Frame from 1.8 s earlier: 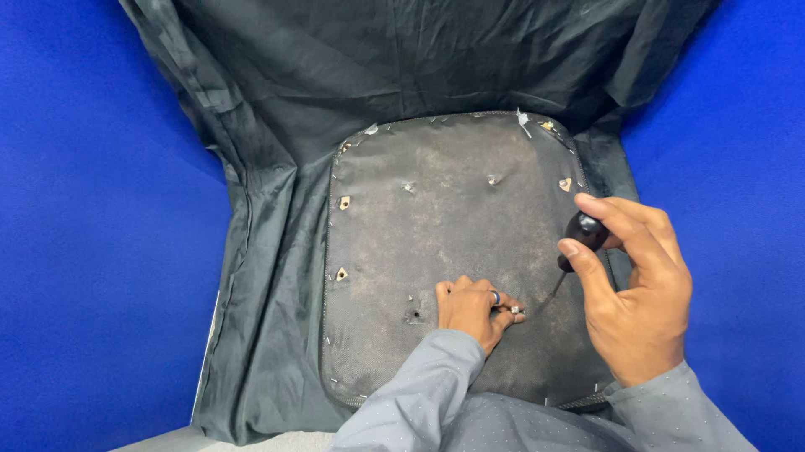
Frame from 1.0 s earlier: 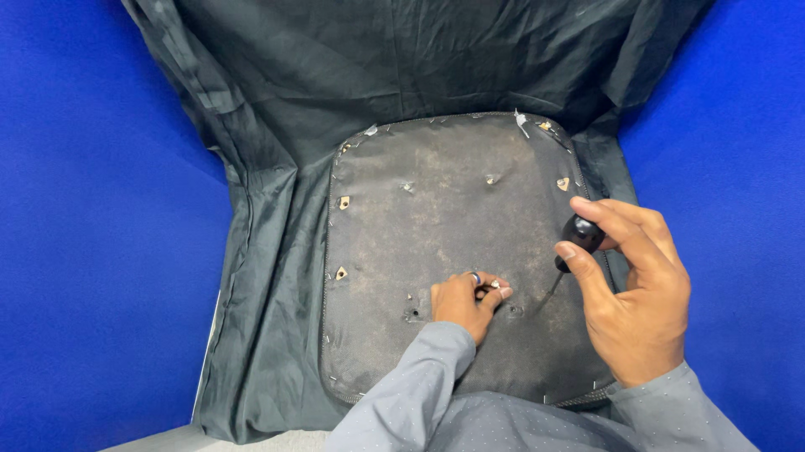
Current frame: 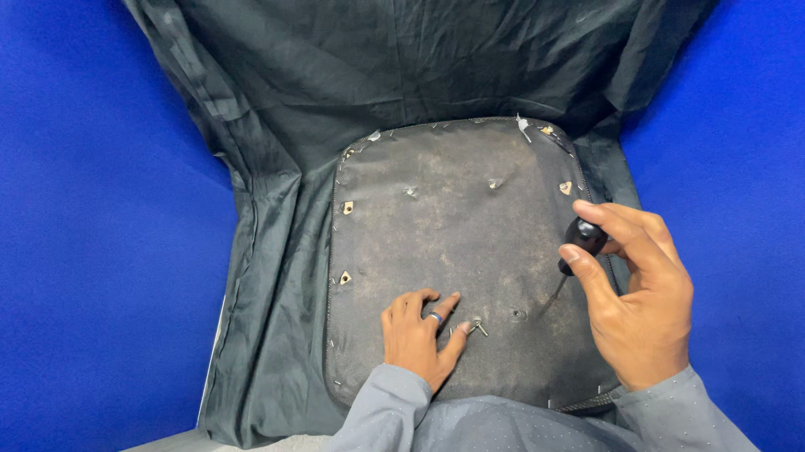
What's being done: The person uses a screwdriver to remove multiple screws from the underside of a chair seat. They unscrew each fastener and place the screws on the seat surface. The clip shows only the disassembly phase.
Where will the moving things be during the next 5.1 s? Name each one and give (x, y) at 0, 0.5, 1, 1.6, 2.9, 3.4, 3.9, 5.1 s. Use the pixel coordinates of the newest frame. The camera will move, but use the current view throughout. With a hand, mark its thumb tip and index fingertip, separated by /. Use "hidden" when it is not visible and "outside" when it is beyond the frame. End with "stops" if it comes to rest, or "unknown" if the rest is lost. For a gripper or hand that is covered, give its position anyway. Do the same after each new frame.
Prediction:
black-handled screwdriver: (574, 255) (566, 253) (582, 251) (584, 246) (600, 231) (599, 235) (603, 248) (559, 115)
left hand: (466, 331)/(454, 298) (499, 356)/(500, 309) (478, 328)/(490, 317) (487, 329)/(487, 294) (526, 318)/(518, 265) (524, 339)/(518, 286) (487, 326)/(474, 281) (521, 267)/(499, 209)
right hand: (564, 254)/(580, 209) (558, 252)/(571, 207) (577, 245)/(595, 206) (574, 253)/(603, 195) (605, 233)/(641, 175) (601, 235)/(635, 176) (603, 248)/(638, 192) (557, 109)/(598, 70)

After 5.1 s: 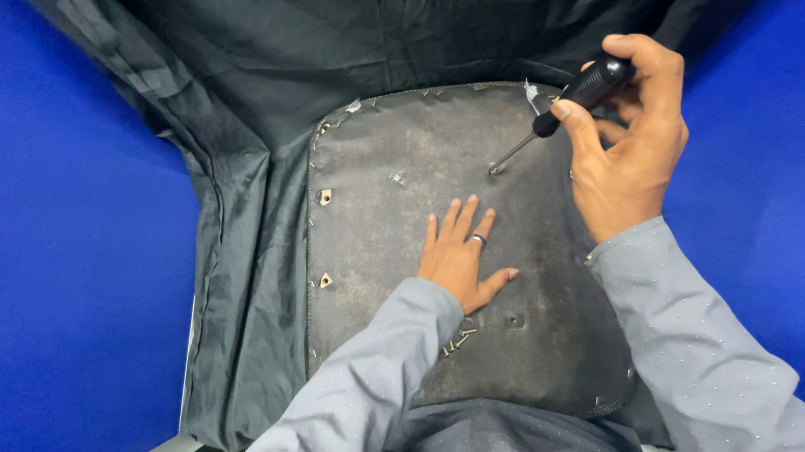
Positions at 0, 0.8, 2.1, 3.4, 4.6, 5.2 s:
black-handled screwdriver: (560, 113) (546, 99) (554, 99) (531, 92) (531, 95) (545, 94)
left hand: (514, 275)/(488, 209) (518, 254)/(491, 168) (515, 256)/(486, 163) (516, 253)/(486, 161) stops
right hand: (558, 104)/(612, 56) (530, 89)/(574, 36) (561, 62)/(574, 17) (538, 60)/(538, 18) (524, 51)/(536, 28) (547, 38)/(560, 25)

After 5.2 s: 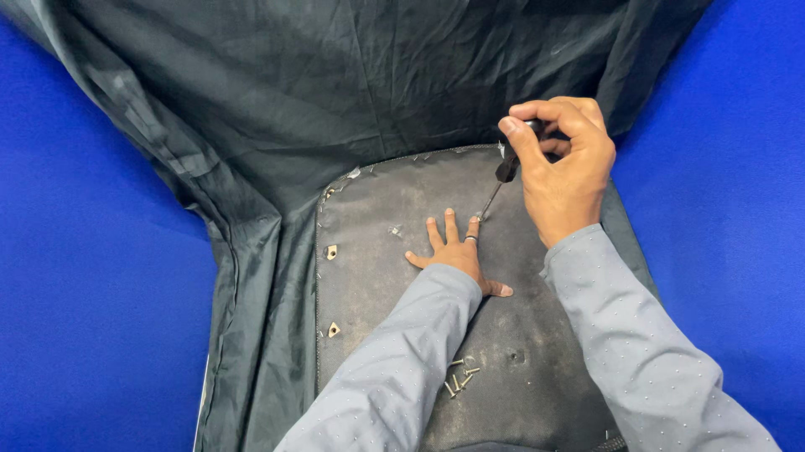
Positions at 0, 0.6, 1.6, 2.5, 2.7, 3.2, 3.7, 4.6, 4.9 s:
black-handled screwdriver: (509, 163) (493, 155) (501, 154) (492, 157) (496, 157) (498, 156) (497, 156) (505, 157) (510, 149)
right hand: (505, 121)/(514, 112) (497, 130)/(493, 103) (516, 120)/(506, 99) (497, 123)/(491, 102) (500, 119)/(494, 104) (493, 114)/(496, 94) (487, 123)/(498, 99) (496, 123)/(507, 103) (523, 122)/(522, 94)

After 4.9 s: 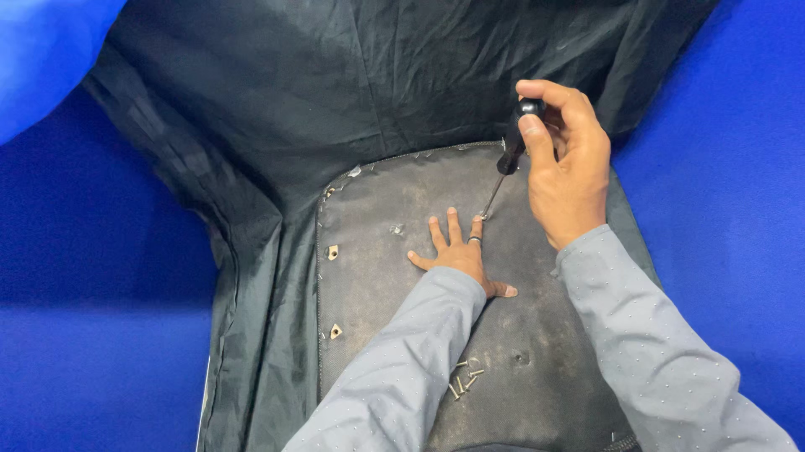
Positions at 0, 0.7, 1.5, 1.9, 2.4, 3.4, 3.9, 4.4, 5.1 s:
black-handled screwdriver: (511, 154) (506, 158) (501, 155) (502, 161) (491, 158) (487, 147) (490, 145) (491, 155) (504, 160)
silver screw: (483, 216) (482, 218) (480, 217) (480, 216) (474, 202) (465, 190) (469, 189) (473, 206) (476, 214)
right hand: (523, 128)/(522, 99) (510, 114)/(509, 97) (511, 123)/(506, 98) (498, 126)/(502, 116) (497, 134)/(496, 117) (477, 118)/(490, 101) (486, 119)/(491, 103) (486, 129)/(493, 110) (502, 121)/(511, 103)

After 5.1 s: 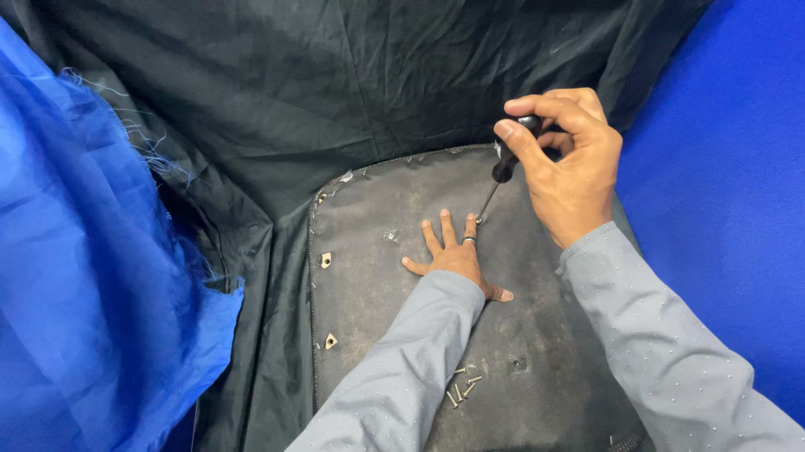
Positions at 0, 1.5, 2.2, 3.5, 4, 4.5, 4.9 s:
right hand: (503, 124)/(511, 105) (502, 123)/(513, 107) (502, 123)/(504, 104) (501, 120)/(499, 96) (508, 117)/(504, 94) (511, 118)/(507, 98) (524, 113)/(516, 89)

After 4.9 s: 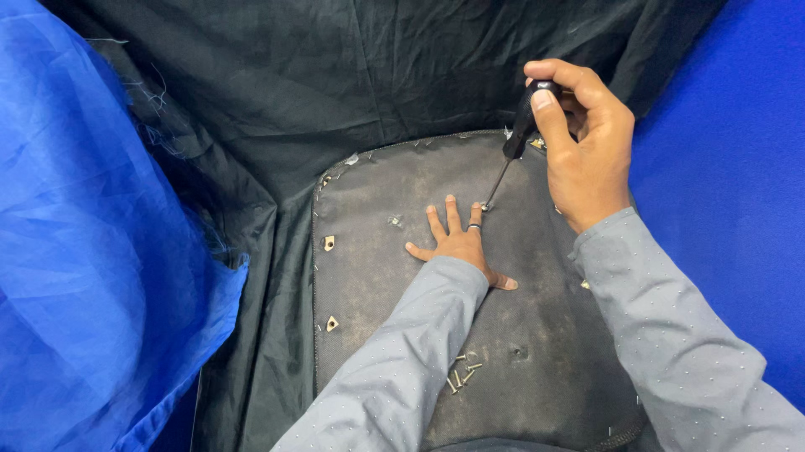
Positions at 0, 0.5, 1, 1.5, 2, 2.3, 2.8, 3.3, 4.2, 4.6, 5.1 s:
black-handled screwdriver: (517, 138) (513, 139) (513, 145) (516, 145) (512, 147) (510, 143) (511, 147) (521, 149) (538, 147) (526, 146) (528, 137)
left hand: (514, 290)/(477, 204) (513, 291)/(477, 204) (514, 291)/(478, 204) (514, 290)/(479, 200) (515, 291)/(479, 202) (514, 291)/(477, 202) (513, 291)/(478, 203) (512, 287)/(477, 198) (524, 280)/(478, 197) (511, 277)/(473, 206) (488, 211)/(488, 170)
right hand: (536, 97)/(529, 71) (528, 100)/(520, 73) (503, 108)/(517, 80) (510, 108)/(522, 86) (504, 103)/(516, 81) (502, 116)/(514, 88) (500, 110)/(508, 90) (520, 130)/(534, 100) (542, 116)/(557, 97) (525, 118)/(532, 86) (529, 99)/(537, 70)

